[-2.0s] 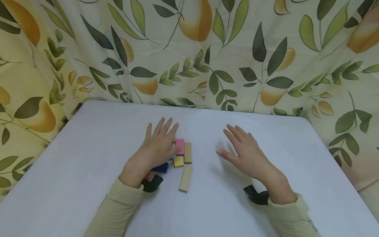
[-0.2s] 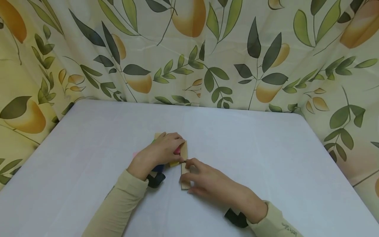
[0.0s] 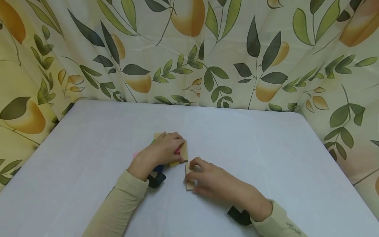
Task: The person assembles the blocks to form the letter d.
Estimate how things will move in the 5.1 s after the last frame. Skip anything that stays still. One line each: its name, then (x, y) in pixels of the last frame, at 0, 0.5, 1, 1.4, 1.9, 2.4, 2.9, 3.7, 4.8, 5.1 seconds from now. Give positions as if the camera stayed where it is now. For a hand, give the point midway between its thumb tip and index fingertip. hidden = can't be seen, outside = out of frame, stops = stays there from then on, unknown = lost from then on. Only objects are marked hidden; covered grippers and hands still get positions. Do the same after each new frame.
plain wooden rectangular block: (190, 176) (202, 173) (206, 169) (208, 166) (209, 167) (209, 166) (208, 166) (209, 163) (213, 161) (213, 161)
plain wooden rectangular block: (184, 151) (186, 151) (191, 148) (195, 147) (200, 146) (205, 145) (207, 144) (210, 142) stops
left hand: (191, 151) (193, 151) (197, 150) (201, 148) (206, 148) (211, 148) (211, 149) (215, 156) (214, 155) (207, 150)
right hand: (195, 186) (207, 176) (211, 169) (215, 167) (217, 168) (218, 167) (218, 167) (219, 164) (220, 161) (219, 160)

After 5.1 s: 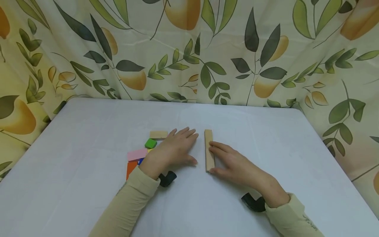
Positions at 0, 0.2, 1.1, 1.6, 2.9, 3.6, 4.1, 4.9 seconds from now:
plain wooden rectangular block: (210, 160) (210, 160) (210, 156) (210, 153) (209, 148) (210, 146) stops
plain wooden rectangular block: (208, 139) (209, 139) (209, 136) (209, 133) (209, 130) (210, 128) stops
bright pink rectangular block: (172, 142) (172, 142) (173, 144) (176, 145) (198, 160) (205, 166) (205, 166) (210, 165)
left hand: (204, 148) (197, 142) (182, 144) (184, 147) (208, 160) (214, 165) (212, 166) (216, 165)
right hand: (216, 159) (215, 159) (215, 154) (215, 151) (217, 148) (218, 146) (221, 143) (221, 143)

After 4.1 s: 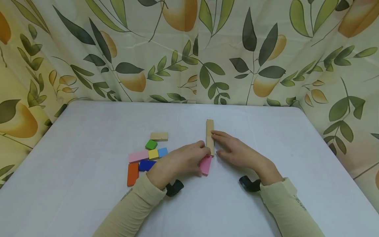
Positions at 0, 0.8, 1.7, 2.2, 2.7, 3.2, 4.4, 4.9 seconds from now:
left hand: (213, 166) (216, 165) (217, 161) (218, 162) (218, 162) (218, 160) (195, 143) (176, 137)
right hand: (221, 143) (221, 143) (222, 139) (220, 141) (218, 143) (217, 146) stops

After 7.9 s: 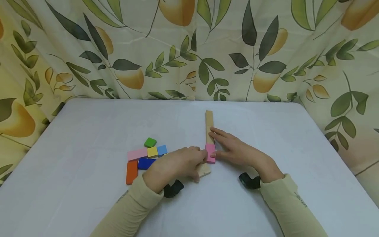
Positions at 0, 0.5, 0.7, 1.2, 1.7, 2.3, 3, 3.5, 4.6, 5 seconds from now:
plain wooden rectangular block: (203, 171) (203, 175) (205, 174) (210, 173) stops
small green square block: (150, 142) (150, 142) (150, 142) (150, 142) (150, 142) (150, 142) hidden hidden (159, 139) (172, 137)
left hand: (209, 172) (211, 174) (213, 173) (218, 170) (218, 169) (204, 155) (186, 144) (167, 137) (166, 140) (180, 138)
right hand: (217, 144) (218, 143) (218, 142) (217, 141) (218, 141) (215, 150) stops

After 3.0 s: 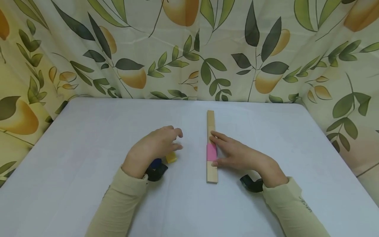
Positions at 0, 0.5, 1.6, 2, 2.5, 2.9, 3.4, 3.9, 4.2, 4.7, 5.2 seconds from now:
small green square block: hidden hidden (161, 139) (174, 136) (192, 135) (198, 135) (201, 135) stops
left hand: (188, 143) (169, 136) (168, 139) (182, 137) (199, 136) (204, 137) (207, 135) (208, 137) (209, 136) (210, 131) (195, 134)

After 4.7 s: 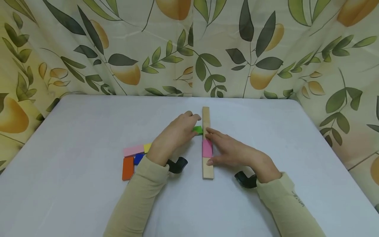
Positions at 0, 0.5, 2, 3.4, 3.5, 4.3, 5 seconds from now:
small light blue square block: hidden hidden (163, 142) (191, 134) (192, 134) (191, 136) (190, 137)
left hand: (205, 127) (190, 130) (172, 142) (198, 135) (199, 134) (204, 134) (198, 129)

